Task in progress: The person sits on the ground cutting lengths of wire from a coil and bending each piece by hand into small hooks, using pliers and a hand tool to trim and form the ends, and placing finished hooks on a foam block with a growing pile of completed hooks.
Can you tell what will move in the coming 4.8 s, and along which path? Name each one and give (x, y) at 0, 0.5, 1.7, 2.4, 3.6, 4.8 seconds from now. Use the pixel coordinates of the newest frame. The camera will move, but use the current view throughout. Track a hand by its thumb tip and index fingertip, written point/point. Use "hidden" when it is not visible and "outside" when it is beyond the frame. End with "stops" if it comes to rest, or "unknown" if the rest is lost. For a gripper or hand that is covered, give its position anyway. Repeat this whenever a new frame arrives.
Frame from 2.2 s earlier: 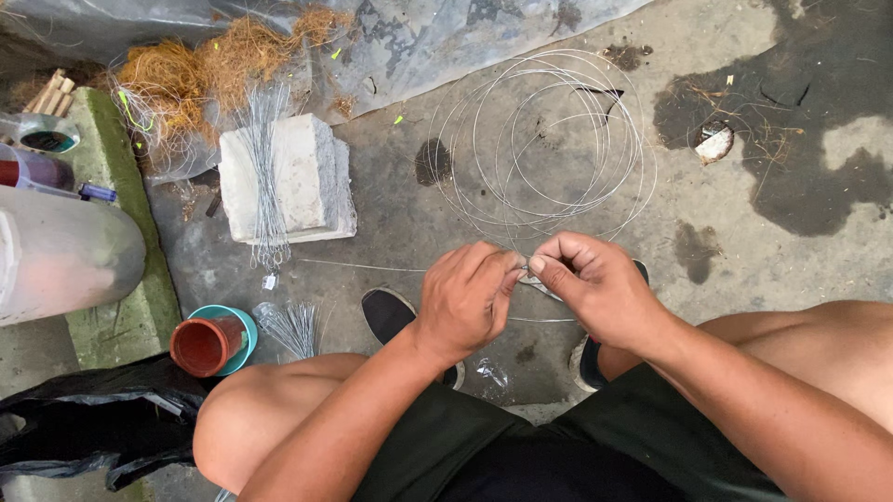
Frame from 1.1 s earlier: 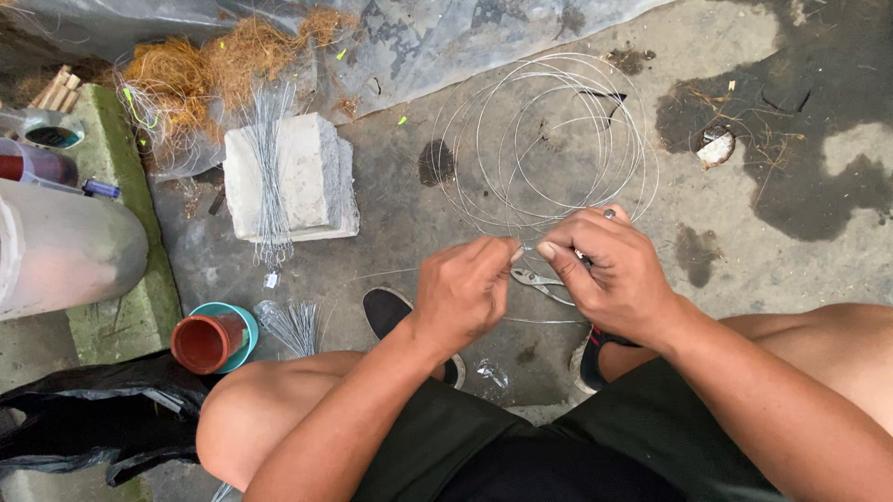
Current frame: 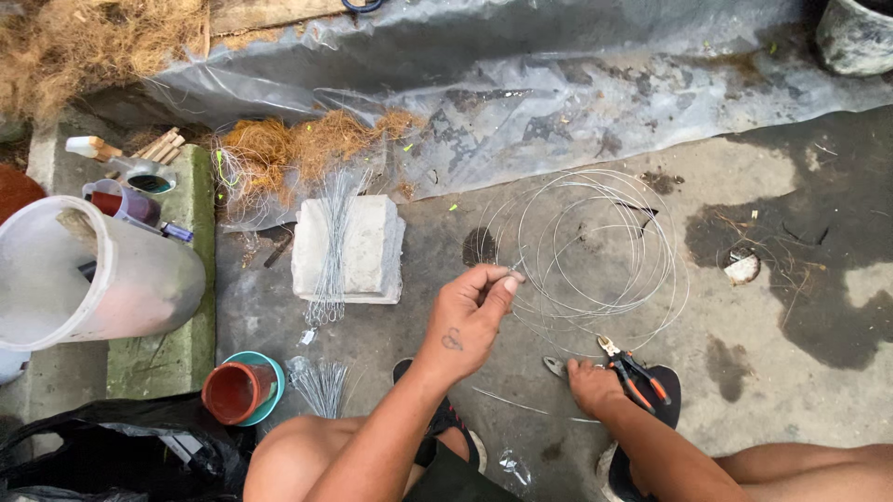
silver slip-joint pliers: (567, 372) (549, 305) (614, 382) (616, 398) (619, 396) (590, 364)
wire piece with hooked end: (516, 268) (527, 290) (590, 369) (595, 382) (596, 377) (557, 330)
left hand: (512, 285)/(519, 286) (516, 298)/(523, 295) (586, 383)/(578, 388) (586, 404)/(586, 393) (589, 397)/(584, 384) (544, 334)/(555, 348)
right hand: (575, 380)/(570, 364) (550, 332)/(536, 317) (632, 389)/(605, 327) (631, 397)/(607, 340) (629, 393)/(605, 335) (607, 385)/(577, 318)

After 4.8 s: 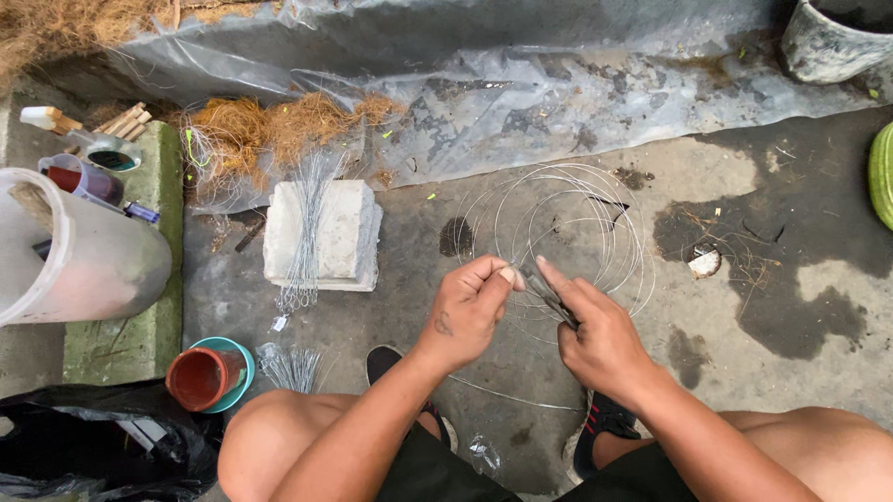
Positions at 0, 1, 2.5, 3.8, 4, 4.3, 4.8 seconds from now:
silver slip-joint pliers: (551, 297) (537, 282) (566, 321) stops
wire piece with hooked end: (522, 273) (514, 249) (551, 322) (547, 324) (548, 324) (545, 322) (539, 314)
left hand: (509, 275)/(520, 290) (505, 276)/(501, 265) (542, 333)/(547, 339) (541, 338)/(542, 333) (539, 336)/(540, 332) (537, 336)/(538, 329) (531, 331)/(532, 320)
right hand: (569, 326)/(541, 260) (562, 317)/(542, 256) (580, 327)/(550, 272) stops

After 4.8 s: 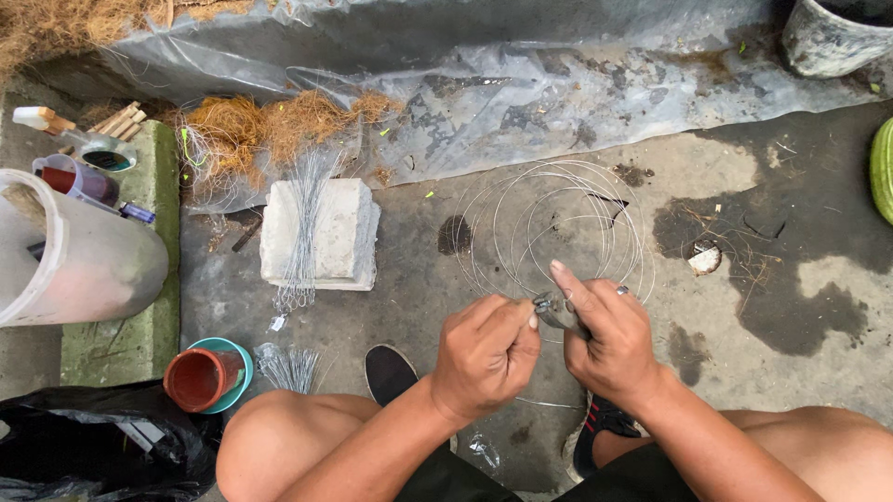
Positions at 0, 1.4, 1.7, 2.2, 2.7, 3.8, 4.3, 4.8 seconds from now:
silver slip-joint pliers: (561, 312) (553, 307) (552, 308) (545, 288) (524, 353) hidden hidden (532, 355)
wire piece with hooked end: (539, 304) (528, 291) (528, 292) (497, 259) (445, 270) (455, 311) (463, 302) (356, 217)
left hand: (530, 320)/(532, 310) (519, 303)/(526, 325) (523, 308)/(533, 326) (495, 260)/(502, 257) (430, 226)/(441, 229) (381, 206)/(398, 211) (435, 237)/(460, 242) (353, 218)/(380, 230)
right hand: (583, 321)/(557, 265) (571, 322)/(542, 267) (571, 316)/(545, 270) (546, 311)/(555, 298) (515, 373)/(532, 351) (476, 361)/(467, 365) (478, 340)/(470, 346) (560, 339)/(584, 319)

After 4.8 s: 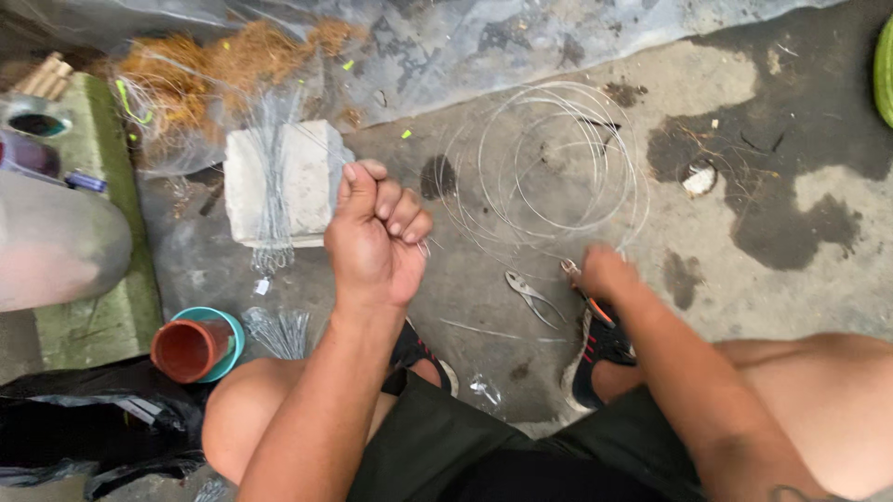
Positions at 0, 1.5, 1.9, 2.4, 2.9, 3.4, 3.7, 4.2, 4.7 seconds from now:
orange and black wire cutters: (586, 290) (467, 266) (468, 266) (477, 267) (494, 257) (588, 280) (596, 274) stops
wire piece with hooked end: (349, 165) (318, 99) (323, 99) (345, 94) (399, 113) (446, 123) (481, 199) (541, 99) (452, 185)
left hand: (346, 166)/(376, 176) (336, 123)/(372, 150) (340, 122)/(376, 149) (365, 125)/(397, 150) (419, 140)/(452, 157) (450, 165)/(462, 180) (448, 224)/(455, 222) (523, 198)/(505, 164) (419, 126)/(441, 130)
right hand: (561, 272)/(584, 251) (480, 307)/(453, 279) (481, 305)/(460, 286) (483, 308)/(472, 294) (496, 302)/(487, 286) (567, 281)/(594, 271) (623, 181)/(682, 130) (587, 189)/(563, 197) (525, 271)/(508, 282)

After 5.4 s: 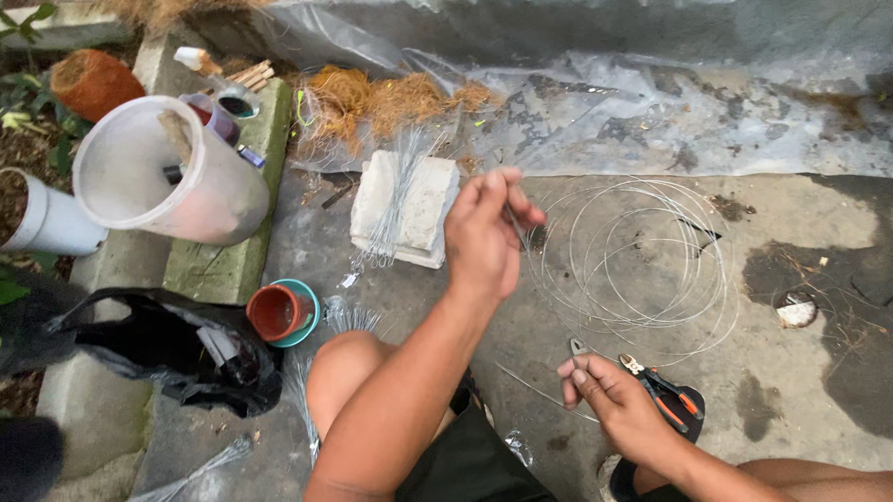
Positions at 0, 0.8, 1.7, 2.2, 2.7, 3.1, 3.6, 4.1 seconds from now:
orange and black wire cutters: (661, 390) (661, 390) (661, 390) (661, 390) (661, 390) (646, 379) (738, 393) (734, 406)
wire piece with hooked end: (530, 262) (646, 243) (658, 250) (428, 126) hidden hidden hidden hidden
left hand: (493, 175)/(515, 175) (642, 271)/(662, 273) (643, 284)/(659, 290) (426, 147)/(426, 153) (392, 202)/(385, 203) (399, 180)/(389, 177) (536, 292)/(533, 255) (528, 321)/(524, 309)
right hand: (575, 376)/(559, 376) (641, 317)/(628, 326) (640, 331)/(625, 346) (696, 309)/(674, 287) (718, 311)/(711, 300) (633, 402)/(671, 374) (709, 384)/(759, 394) (580, 320)/(593, 322)

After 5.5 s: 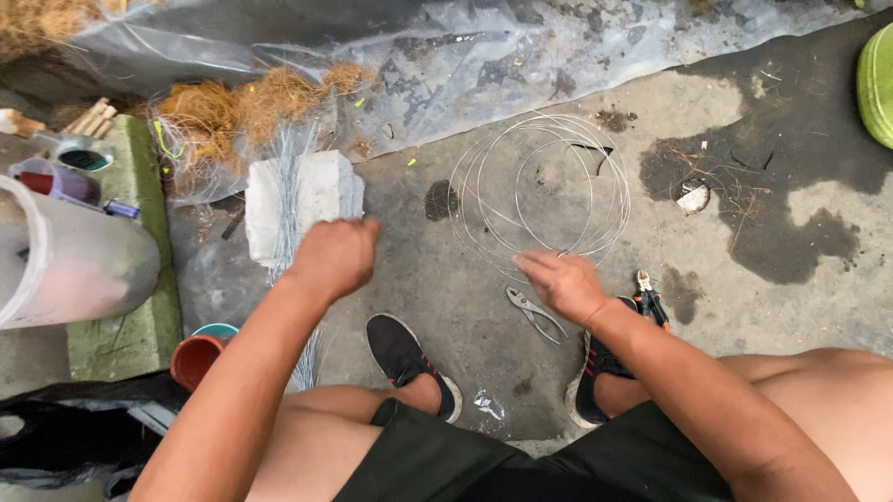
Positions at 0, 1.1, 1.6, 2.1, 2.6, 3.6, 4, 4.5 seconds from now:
loose length of thin wire: (453, 244) (488, 284) (486, 288) (561, 247) (883, 26) (515, 209) (512, 169) (446, 203)
left hand: (365, 244)/(367, 237) (515, 207)/(527, 212) (516, 217)/(522, 221) (511, 215)/(515, 223) (479, 199)/(460, 208) (458, 164)/(472, 157) (522, 192)/(523, 176) (392, 133)/(405, 133)
right hand: (518, 269)/(501, 250) (509, 341)/(480, 317) (588, 199)/(593, 155) (609, 174)/(602, 170) outside/(883, 58) (559, 235)/(540, 240) (545, 224)/(531, 225) (508, 280)/(493, 280)

